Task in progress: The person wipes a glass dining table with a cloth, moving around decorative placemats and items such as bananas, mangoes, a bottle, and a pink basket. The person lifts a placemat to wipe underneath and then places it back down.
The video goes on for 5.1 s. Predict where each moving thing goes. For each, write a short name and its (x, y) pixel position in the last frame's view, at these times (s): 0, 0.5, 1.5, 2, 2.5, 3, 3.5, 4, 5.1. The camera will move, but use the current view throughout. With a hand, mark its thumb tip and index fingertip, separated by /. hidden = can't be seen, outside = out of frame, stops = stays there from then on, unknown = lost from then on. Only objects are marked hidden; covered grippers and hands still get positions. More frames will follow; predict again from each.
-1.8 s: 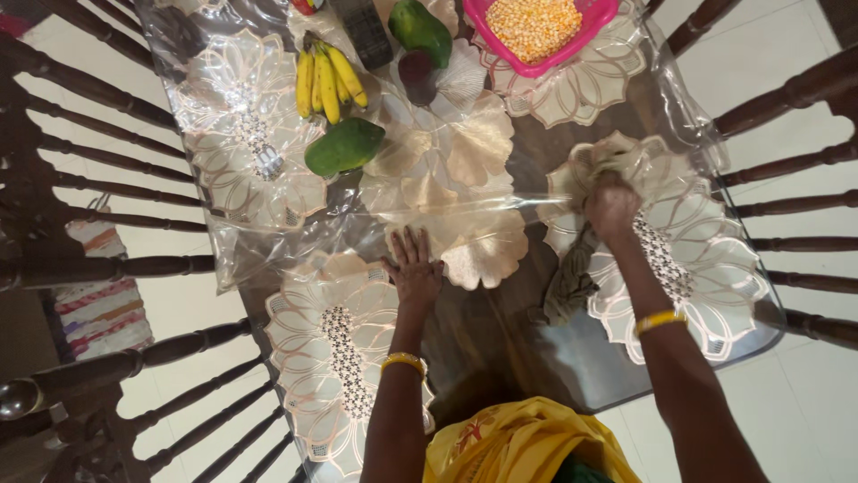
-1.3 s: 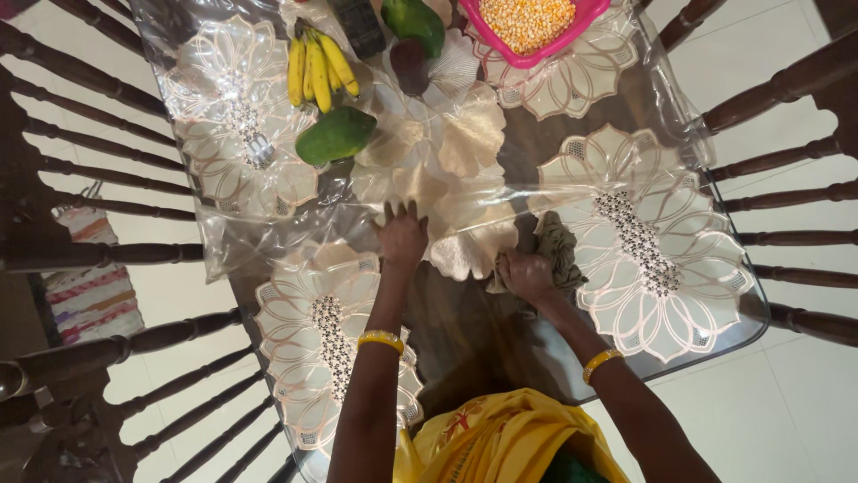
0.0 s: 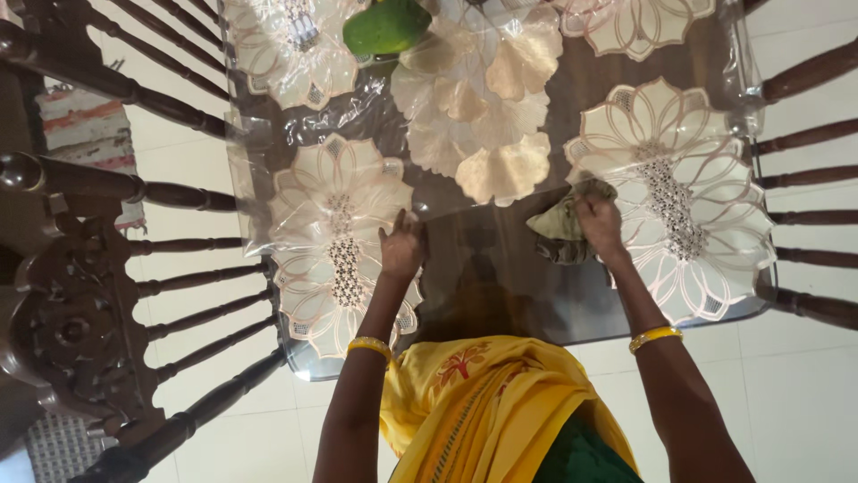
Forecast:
olive-green wiping cloth: (566, 224) (597, 225) (526, 256) (575, 243) (652, 225) (611, 285) (639, 351) (548, 281) (452, 223)
clear plastic table cover: (483, 67) (478, 101) (478, 101) (478, 101) (478, 101) (478, 101) (478, 101) (478, 101) (453, 69)
left hand: (422, 238)/(418, 217) (405, 246)/(404, 208) (468, 263)/(462, 246) (465, 258)/(467, 260) (481, 249)/(479, 235) (536, 284)/(539, 262) (488, 268)/(497, 258) (465, 285)/(469, 279) (392, 176)/(406, 180)
right hand: (579, 197)/(579, 201) (634, 205)/(625, 223) (565, 261)/(569, 242) (673, 244)/(668, 235) (816, 207)/(803, 207) (697, 281)/(673, 281) (695, 380)/(705, 352) (551, 268)/(565, 252) (450, 247)/(436, 226)

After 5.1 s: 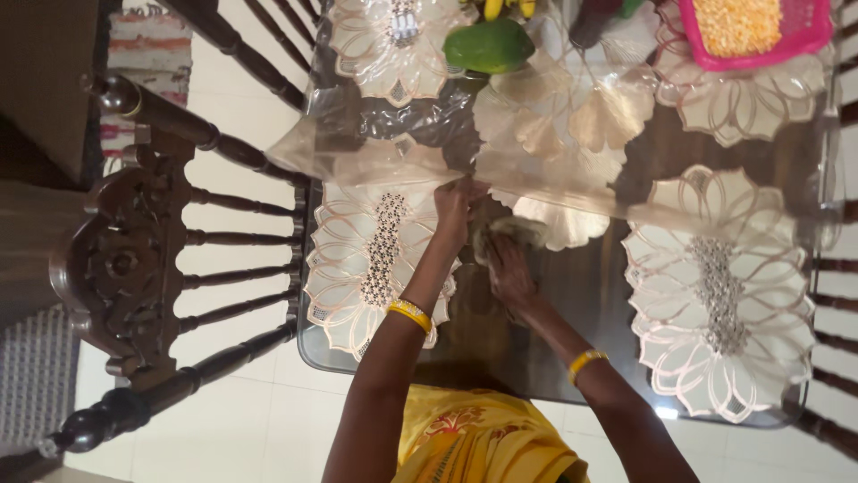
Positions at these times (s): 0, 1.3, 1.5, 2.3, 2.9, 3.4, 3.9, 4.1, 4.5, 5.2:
olive-green wiping cloth: (507, 241) (475, 255) (474, 289) (469, 302) (469, 314) (476, 327) (483, 323) (482, 319) (483, 315) (489, 307)
cream floral oval placemat: (385, 246) (385, 246) (385, 246) (407, 232) (373, 275) (283, 362) (188, 210) (199, 239) (194, 254) (202, 221)
clear plastic table cover: (570, 94) (530, 146) stops
left hand: (469, 176)/(479, 185) (368, 313)/(316, 305) (380, 311)/(328, 304) (393, 307)/(384, 308) (345, 310)/(333, 285) (297, 269)/(284, 260) outside (69, 188)/outside (121, 189)/(112, 169) (141, 141)/(100, 63)
right hand: (495, 263)/(490, 239) (483, 268)/(487, 245) (481, 296)/(487, 273) (483, 302)/(492, 277) (485, 296)/(491, 271) (492, 299)/(501, 268) (493, 300)/(506, 268) (495, 296)/(507, 263) stops

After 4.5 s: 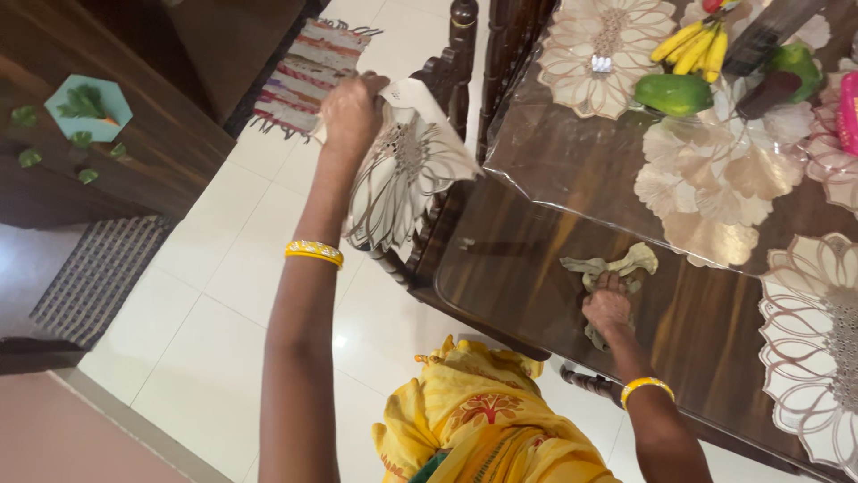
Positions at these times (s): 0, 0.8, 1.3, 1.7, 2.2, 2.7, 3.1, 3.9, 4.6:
olive-green wiping cloth: (609, 279) (612, 277) (550, 271) stops
cream floral oval placemat: (402, 158) (406, 140) (414, 125) (406, 115) (434, 90) (439, 106) (406, 79) (409, 101) (422, 123)
left hand: (377, 93)/(381, 76) (394, 69)/(405, 6) (407, 126)/(374, 76) (392, 162)/(375, 161) (353, 131)/(344, 122) (369, 122)/(380, 124) (286, 98)/(286, 104) (403, 110)/(377, 66) (415, 145)/(405, 89)
right hand: (588, 292)/(606, 265) (587, 294)/(605, 269) (497, 229)/(516, 225) (453, 87)/(460, 78) (489, 17)/(499, 45) (442, 1)/(474, 34) outside/(476, 15) (455, 54)/(470, 50) (408, 67)/(424, 53)

